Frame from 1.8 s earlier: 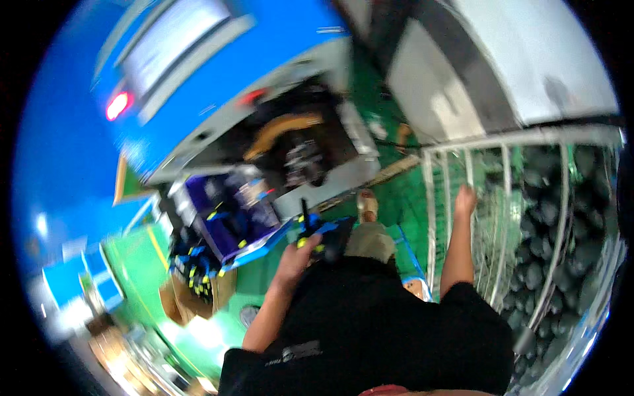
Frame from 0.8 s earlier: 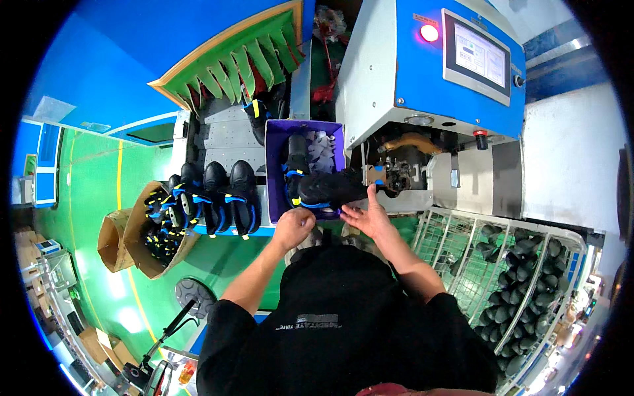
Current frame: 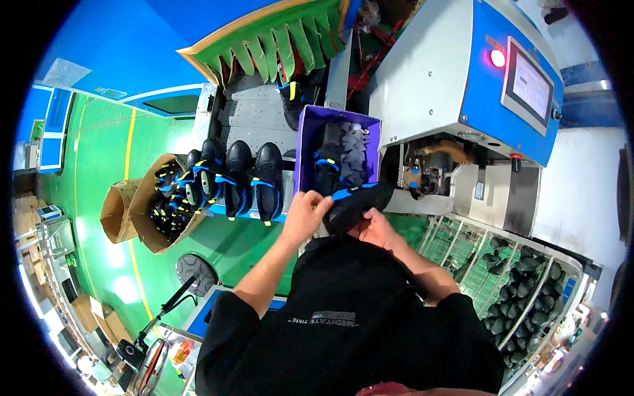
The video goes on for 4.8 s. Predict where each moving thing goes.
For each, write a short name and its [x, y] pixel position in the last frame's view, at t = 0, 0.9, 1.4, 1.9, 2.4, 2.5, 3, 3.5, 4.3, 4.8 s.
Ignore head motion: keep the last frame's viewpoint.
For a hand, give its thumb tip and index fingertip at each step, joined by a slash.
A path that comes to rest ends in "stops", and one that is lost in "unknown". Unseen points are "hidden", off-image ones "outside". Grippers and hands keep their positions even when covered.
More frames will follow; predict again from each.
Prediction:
black shoe with blue and yellow trim: [357, 206] [361, 157] [390, 241] [277, 368] outside outside hidden hidden hidden hidden
black shoe with blue and yellow trim: [328, 166] [324, 161] [309, 190] [259, 353] hidden hidden hidden hidden hidden hidden
black shoe with blue and yellow trim: [295, 102] [295, 102] [295, 102] [295, 102] [295, 102] [295, 102] [284, 97] [307, 143] [453, 232] [453, 219]
left hand: [330, 203]/[318, 196] [358, 197]/[347, 191] [351, 220]/[329, 215] [285, 347]/[277, 349] [238, 303]/[235, 302] [250, 236]/[243, 231] [299, 107]/[278, 103] [308, 165]/[296, 147] [418, 201]/[414, 209] [411, 210]/[401, 207]
right hand: [364, 213]/[352, 207] [393, 231]/[388, 229] [413, 238]/[411, 236] [406, 213]/[402, 211] [409, 197]/[406, 183] [457, 168]/[465, 151] [469, 150]/[488, 124] [418, 182]/[453, 144] [470, 235]/[451, 211] [461, 217]/[470, 196]

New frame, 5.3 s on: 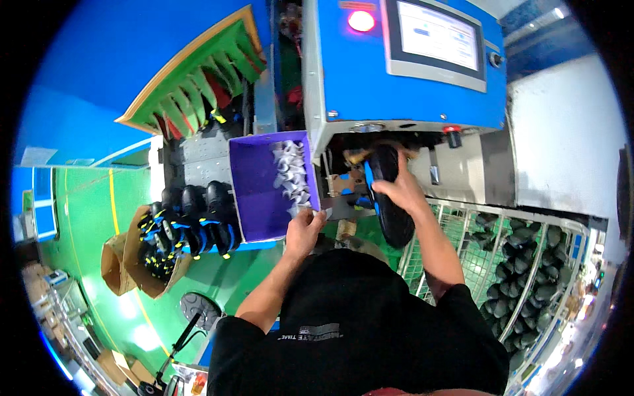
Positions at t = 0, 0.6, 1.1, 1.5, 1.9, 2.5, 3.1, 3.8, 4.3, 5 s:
black shoe with blue and yellow trim: [388, 193] [388, 228] [404, 221] [390, 184] [375, 163] [364, 226] [350, 243] [367, 265] [353, 257] [259, 188]
dark green shoe last: hidden [368, 209] [384, 199] [383, 194] [383, 189] [382, 181] [393, 202] hidden hidden hidden
small white plastic piece: [324, 214] [263, 168] hidden hidden hidden hidden hidden hidden hidden hidden
left hand: [319, 212]/[314, 219] [371, 237]/[359, 222] [357, 228]/[354, 220] [335, 229]/[331, 225] [320, 222]/[313, 225] [355, 206]/[366, 222] [351, 227]/[356, 234] [377, 244]/[367, 253] [339, 253]/[334, 239] [263, 216]/[256, 214]
right hand: [375, 188]/[406, 153] [402, 224]/[391, 216] [409, 215]/[420, 187] [380, 192]/[408, 154] [365, 179]/[392, 147] [356, 256]/[377, 228] [390, 237]/[401, 205] [464, 250]/[467, 253] [462, 256]/[468, 260] [396, 147]/[400, 120]

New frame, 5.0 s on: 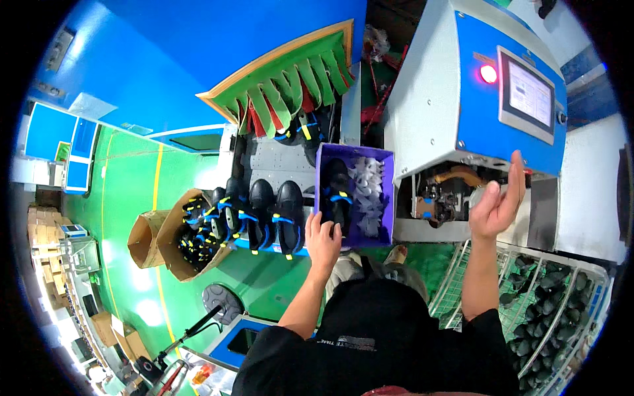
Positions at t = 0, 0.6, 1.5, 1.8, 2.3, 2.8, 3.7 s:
black shoe with blue and yellow trim: [285, 131] [272, 135] [470, 267] [474, 291] [494, 254] [468, 213] [475, 261]
dark green shoe last: hidden hidden [428, 246] [436, 270] hidden hidden [462, 212]
left hand: [337, 226]/[330, 223] [279, 135]/[274, 139] [380, 233]/[367, 225] [431, 296]/[431, 280] [423, 259]/[421, 268] [408, 247]/[405, 251] [440, 242]/[443, 271]
right hand: [494, 181]/[502, 159] [464, 170]/[484, 141] [461, 271]/[464, 235] [466, 289]/[451, 270] [483, 249]/[495, 221] [454, 209]/[470, 181] [448, 287]/[466, 265]

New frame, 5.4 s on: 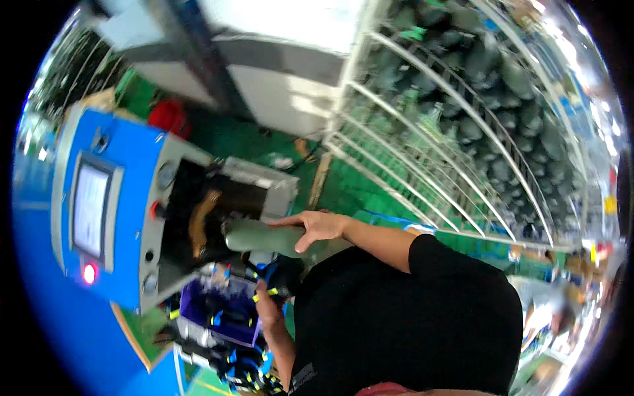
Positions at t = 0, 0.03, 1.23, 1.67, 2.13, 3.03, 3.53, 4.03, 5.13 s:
black shoe with blue and yellow trim: [226, 312] [226, 312] [226, 312] [226, 312] [220, 314] outside outside hidden hidden
black shoe with blue and yellow trim: [280, 276] [283, 274] [317, 251] [263, 329] [225, 283] [388, 389] hidden hidden hidden
black shoe with blue and yellow trim: [175, 305] [175, 305] [175, 305] [175, 305] [175, 305] [175, 305] [175, 305] [179, 299] [229, 289]
dark green shoe last: [266, 238] [285, 231] hidden hidden hidden hidden hidden hidden hidden
left hand: [260, 280]/[270, 279] [260, 278]/[270, 277] [305, 254]/[314, 265] [241, 355]/[251, 347] [257, 293]/[251, 297] [403, 383]/[406, 386] [280, 368]/[276, 372] [185, 293]/[188, 304] [220, 315]/[230, 314]
right hand: [304, 248]/[277, 223] [317, 243]/[291, 218] [415, 137]/[424, 130] [350, 206]/[347, 199] [317, 225]/[313, 212] [296, 243]/[286, 238] [189, 302]/[176, 305] [160, 289]/[134, 276] [228, 285]/[207, 263]

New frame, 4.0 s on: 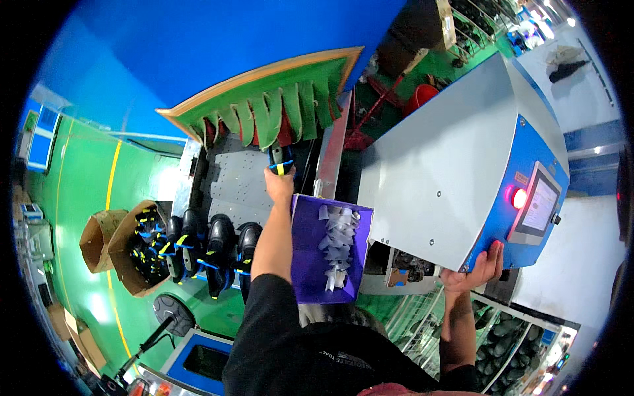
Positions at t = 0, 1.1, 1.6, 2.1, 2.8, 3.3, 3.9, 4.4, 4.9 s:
black shoe with blue and yellow trim: [281, 158] [427, 319] [439, 333] [441, 284] [443, 274] [402, 342] [409, 345] [446, 350] [452, 352]
dark green shoe last: hidden [400, 289] [411, 315] hidden hidden [421, 283] [438, 338] [446, 347] [437, 365]
small white plastic piece: hidden hidden [441, 324] [396, 304] [327, 275] [327, 275] hidden hidden hidden
left hand: [292, 169]/[272, 170] [387, 305]/[379, 307] [419, 312]/[409, 306] [378, 298]/[365, 295] [364, 279]/[356, 274] [396, 316]/[392, 327] [394, 333]/[376, 317] [424, 342]/[413, 328] [434, 341]/[425, 332]
right hand: [461, 271]/[486, 249] [436, 316]/[438, 282] [437, 334]/[441, 299] [425, 280]/[457, 252] [424, 274]/[463, 260] [413, 331]/[432, 312] [437, 345]/[425, 364] [444, 364]/[439, 350] [437, 377]/[433, 365]

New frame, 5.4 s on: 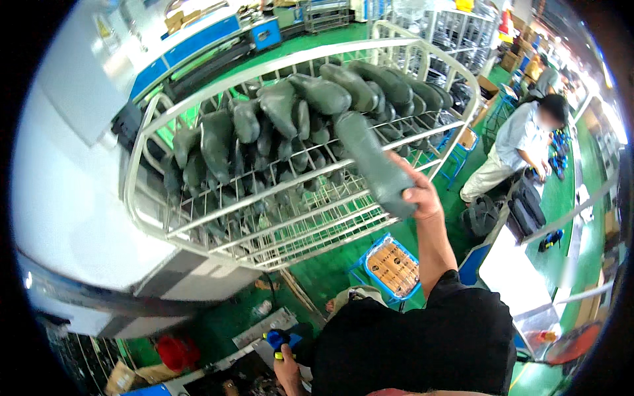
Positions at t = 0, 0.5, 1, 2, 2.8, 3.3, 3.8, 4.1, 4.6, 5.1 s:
black shoe with blue and yellow trim: [281, 343] [281, 326] [283, 312] outside outside stops
black shoe with blue and yellow trim: outside outside outside outside outside outside outside [283, 386] [252, 388] [256, 391]
dark green shoe last: [374, 164] [450, 102] [399, 81] hidden hidden hidden hidden hidden hidden hidden
left hand: [285, 345]/[291, 357] [278, 320]/[282, 331] [286, 306]/[284, 321] outside outside outside outside outside outside outside
right hand: [407, 196]/[385, 158] [451, 120]/[465, 101] [413, 80]/[415, 72] outside outside outside [281, 395]/[288, 395] [284, 385]/[268, 382] [258, 391]/[227, 386] [257, 391]/[232, 394]

